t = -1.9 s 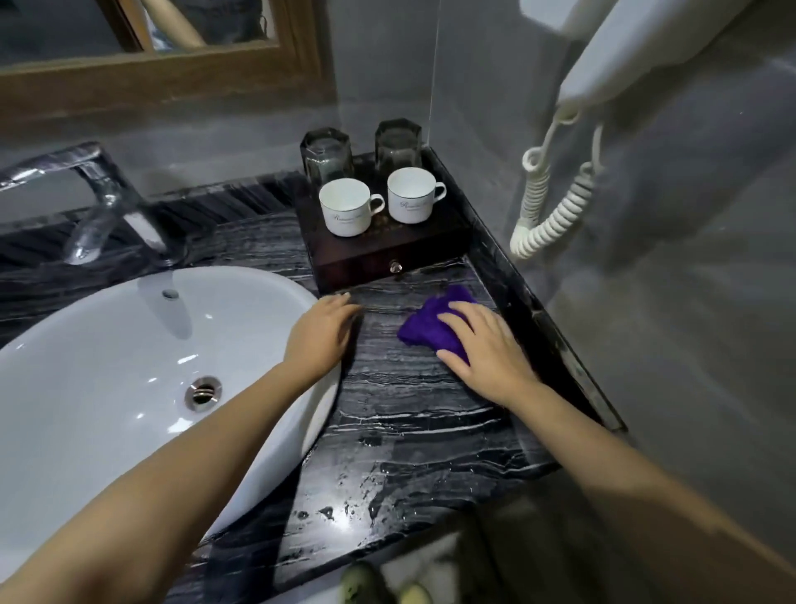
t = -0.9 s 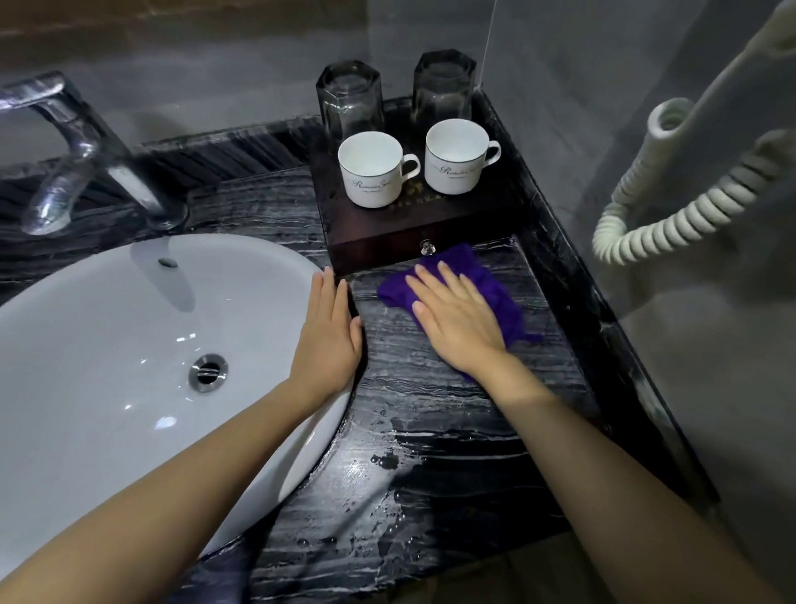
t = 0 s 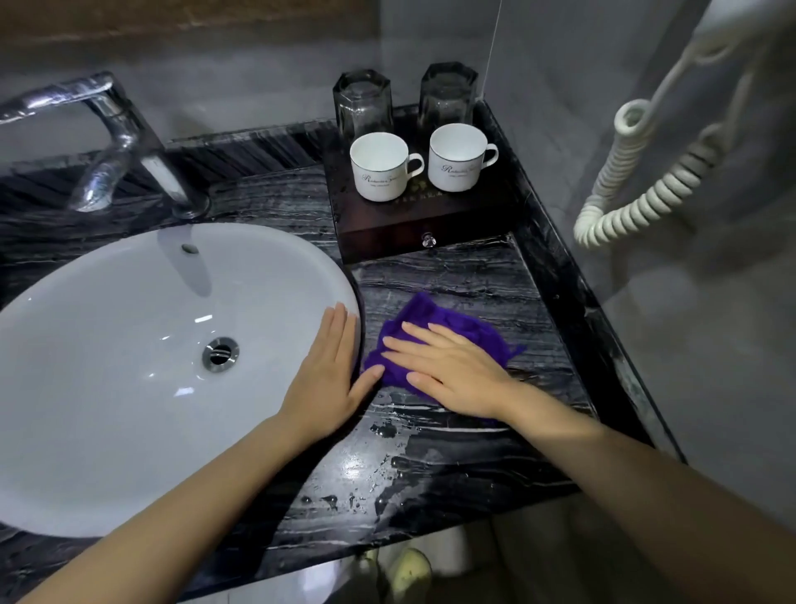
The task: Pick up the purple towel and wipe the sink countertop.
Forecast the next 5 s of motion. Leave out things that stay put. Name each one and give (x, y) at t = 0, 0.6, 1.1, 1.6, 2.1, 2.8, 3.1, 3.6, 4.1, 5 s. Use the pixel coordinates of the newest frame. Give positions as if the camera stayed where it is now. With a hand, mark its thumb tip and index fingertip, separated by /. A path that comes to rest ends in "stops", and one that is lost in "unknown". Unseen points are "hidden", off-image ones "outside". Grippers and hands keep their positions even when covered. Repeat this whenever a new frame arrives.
purple towel: (438, 345) (473, 296) (514, 348) (533, 440) (475, 465) (428, 463) (416, 455) (399, 412) (405, 375) (333, 512)
left hand: (383, 366)/(351, 313) (380, 373)/(352, 317) (380, 375)/(351, 318) (378, 370)/(351, 318) (374, 368)/(351, 319) (300, 463)/(307, 381) (303, 458)/(308, 382) (309, 447)/(306, 385) (312, 442)/(303, 386) (231, 522)/(247, 417)
right hand: (406, 374)/(382, 349) (445, 299)/(430, 271) (488, 350)/(478, 312) (505, 423)/(508, 378) (445, 437)/(481, 406) (392, 432)/(433, 399) (379, 427)/(419, 391) (358, 390)/(388, 350) (365, 362)/(380, 323) (281, 525)/(307, 465)

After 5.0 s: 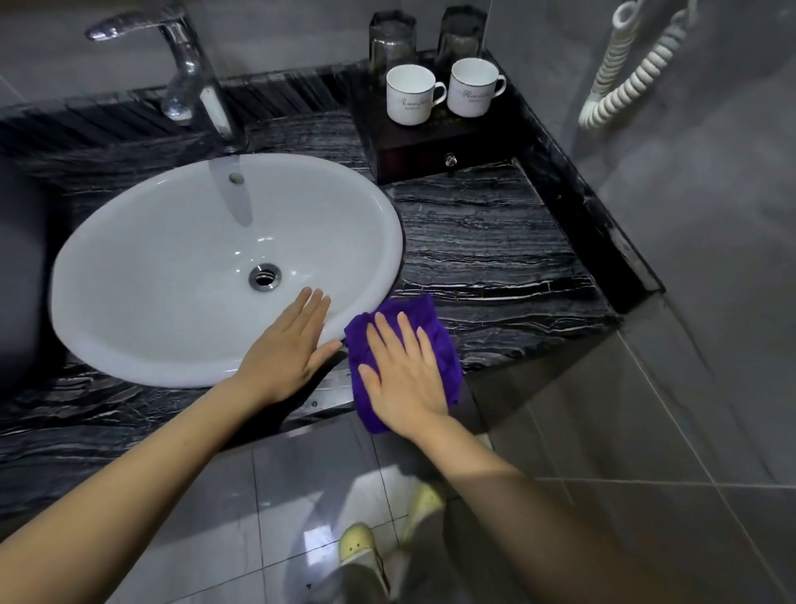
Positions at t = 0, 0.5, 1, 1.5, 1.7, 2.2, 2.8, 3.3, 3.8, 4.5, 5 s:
purple towel: (402, 359) (371, 378) (355, 396) (414, 273) (400, 313) (403, 342) (296, 398) (261, 404) (217, 415) (66, 434) (63, 450)
left hand: (339, 344)/(322, 294) (340, 353)/(342, 302) (343, 425)/(358, 368) (395, 274)/(399, 238) (321, 313)/(322, 280) (204, 357)/(201, 331) (160, 361)/(157, 323) (135, 357)/(125, 315) (37, 451)/(26, 402) outside outside
right hand: (365, 364)/(373, 331) (339, 400)/(350, 339) (370, 415)/(366, 384) (424, 271)/(420, 252) (402, 343)/(407, 312) (370, 367)/(372, 329) (252, 430)/(273, 386) (235, 439)/(224, 397) (183, 450)/(177, 406) (13, 478)/outside (56, 436)/(21, 402)

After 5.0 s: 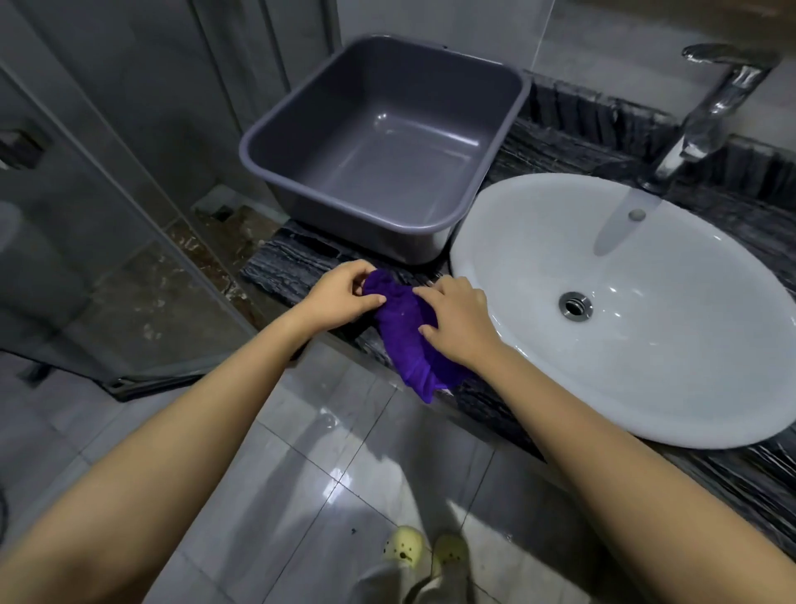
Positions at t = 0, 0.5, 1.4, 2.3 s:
purple towel: (410, 334) (382, 300) (400, 322) (401, 328)
left hand: (382, 300)/(381, 286) (373, 259)/(362, 251) (357, 280)/(349, 264) (353, 322)/(345, 306)
right hand: (416, 322)/(413, 282) (400, 289)/(399, 284) (440, 276)/(447, 270) (414, 367)/(422, 335)

